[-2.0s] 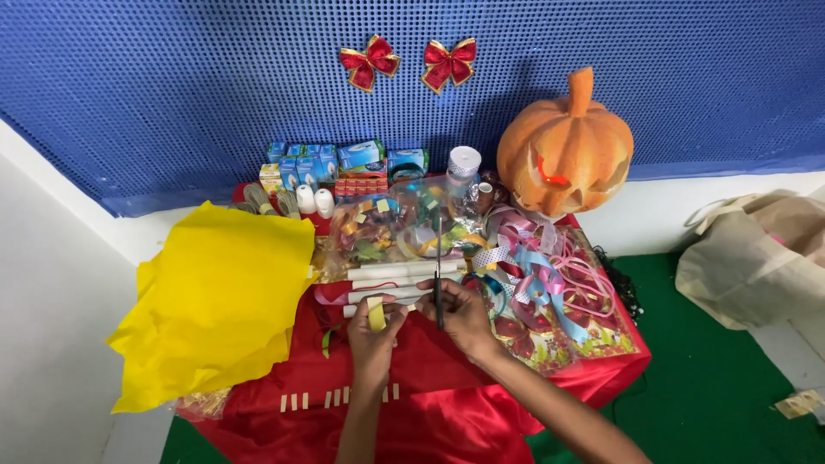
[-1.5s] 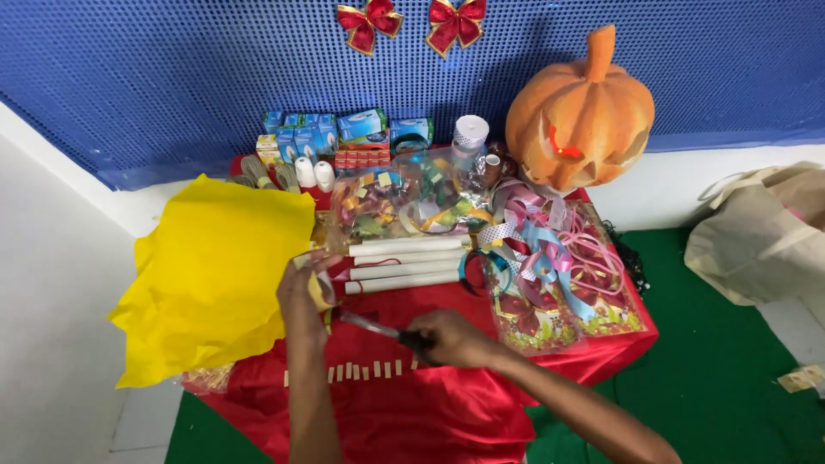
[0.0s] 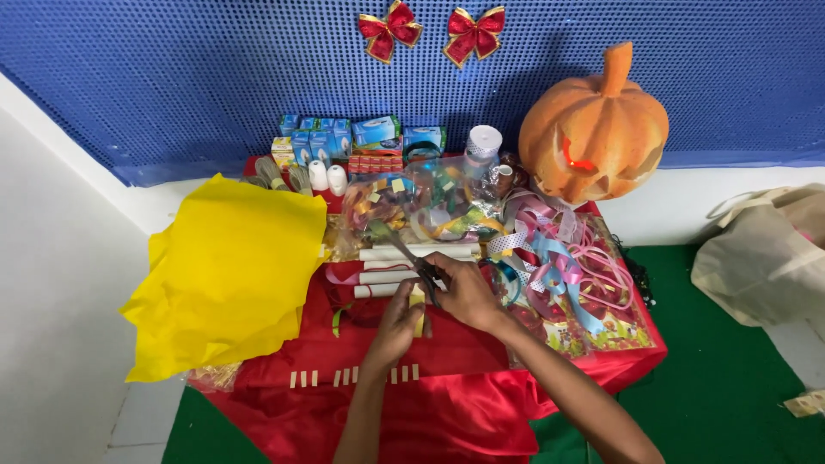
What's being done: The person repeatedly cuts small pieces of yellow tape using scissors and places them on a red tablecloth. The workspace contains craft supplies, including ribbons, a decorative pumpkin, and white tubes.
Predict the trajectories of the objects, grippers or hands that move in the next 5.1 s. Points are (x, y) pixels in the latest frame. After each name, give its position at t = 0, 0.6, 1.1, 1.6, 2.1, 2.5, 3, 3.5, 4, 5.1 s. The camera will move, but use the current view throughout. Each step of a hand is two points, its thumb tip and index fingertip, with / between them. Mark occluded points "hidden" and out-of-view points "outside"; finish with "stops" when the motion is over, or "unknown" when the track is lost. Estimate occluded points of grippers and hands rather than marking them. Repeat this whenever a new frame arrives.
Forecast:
black-handled scissors: (415, 262) (422, 265) (449, 284) (460, 303) (458, 301) (457, 300) (460, 300) (459, 297) (456, 307) (467, 256)
yellow tape roll: (418, 309) (418, 313) (415, 308) (417, 307) (416, 307) (415, 307) (413, 307) (388, 296) (381, 297) (394, 300)
small yellow tape piece: hidden hidden hidden hidden hidden hidden hidden hidden (403, 287) (423, 287)
left hand: (419, 307)/(428, 287) (423, 308)/(433, 291) (418, 293)/(435, 296) (420, 293)/(434, 291) (421, 293)/(434, 293) (420, 291)/(433, 297) (419, 292)/(429, 301) (400, 286)/(410, 290) (409, 286)/(406, 285) (416, 291)/(415, 292)
right hand: (423, 290)/(420, 273) (418, 304)/(422, 286) (454, 322)/(449, 295) (477, 341)/(459, 307) (479, 332)/(465, 308) (479, 329)/(465, 307) (478, 326)/(465, 306) (481, 319)/(469, 298) (483, 319)/(463, 304) (431, 285)/(439, 266)

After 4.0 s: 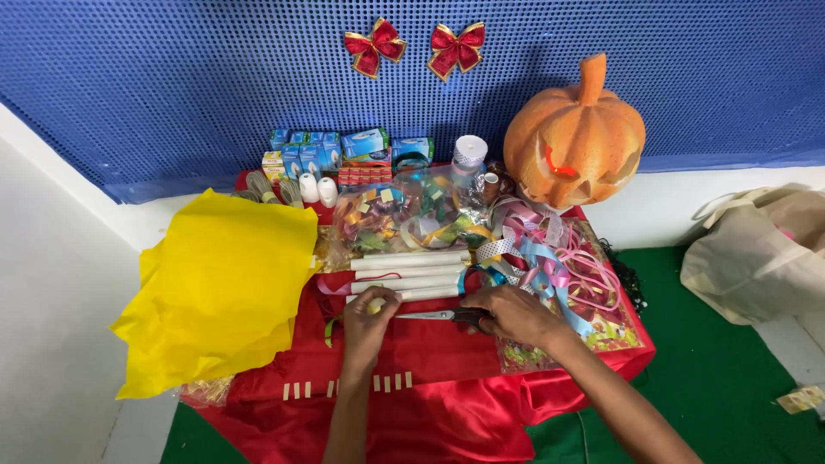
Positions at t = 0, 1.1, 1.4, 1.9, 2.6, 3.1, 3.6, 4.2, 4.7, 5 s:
black-handled scissors: (449, 314) (457, 264) (448, 265) (404, 345) (411, 324) (406, 288) (408, 279) (426, 274) (448, 310) (448, 308)
yellow tape roll: (374, 307) (387, 310) (388, 310) (355, 309) (345, 308) (399, 321) stops
small yellow tape piece: (394, 296) (415, 296) (415, 295) (422, 375) stops
left hand: (401, 295)/(398, 294) (408, 300)/(408, 301) (410, 300)/(409, 302) (361, 296)/(363, 274) (336, 300)/(351, 272) (399, 319)/(410, 295) (407, 320)/(415, 294) (412, 305)/(424, 308) stops
right hand: (475, 326)/(455, 312) (422, 293)/(430, 274) (417, 298)/(425, 276) (422, 380)/(414, 358) (431, 352)/(418, 329) (412, 310)/(409, 285) (405, 310)/(407, 292) (417, 309)/(421, 287) (469, 348)/(454, 317) (468, 342)/(453, 315)

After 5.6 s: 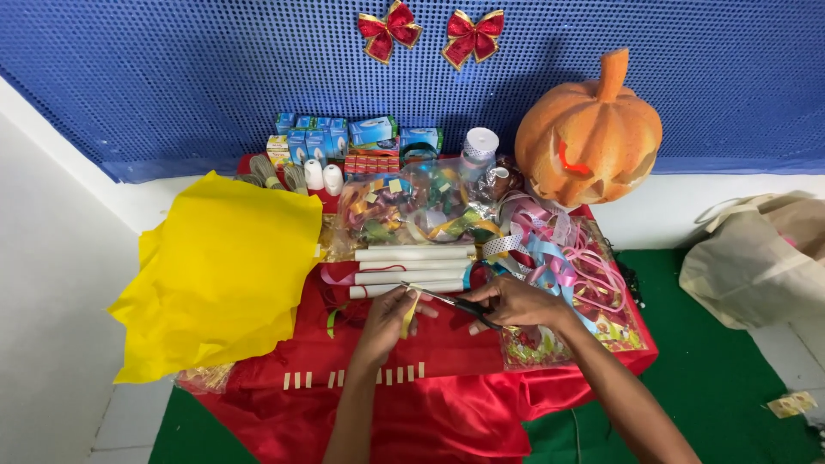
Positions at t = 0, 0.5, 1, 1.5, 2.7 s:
yellow tape roll: (407, 314) (407, 314) (407, 314) (407, 314) (371, 287)
left hand: (416, 291)/(427, 301) (416, 290)/(427, 302) (415, 290)/(425, 303) (413, 291)/(425, 302) (398, 287)/(389, 276)

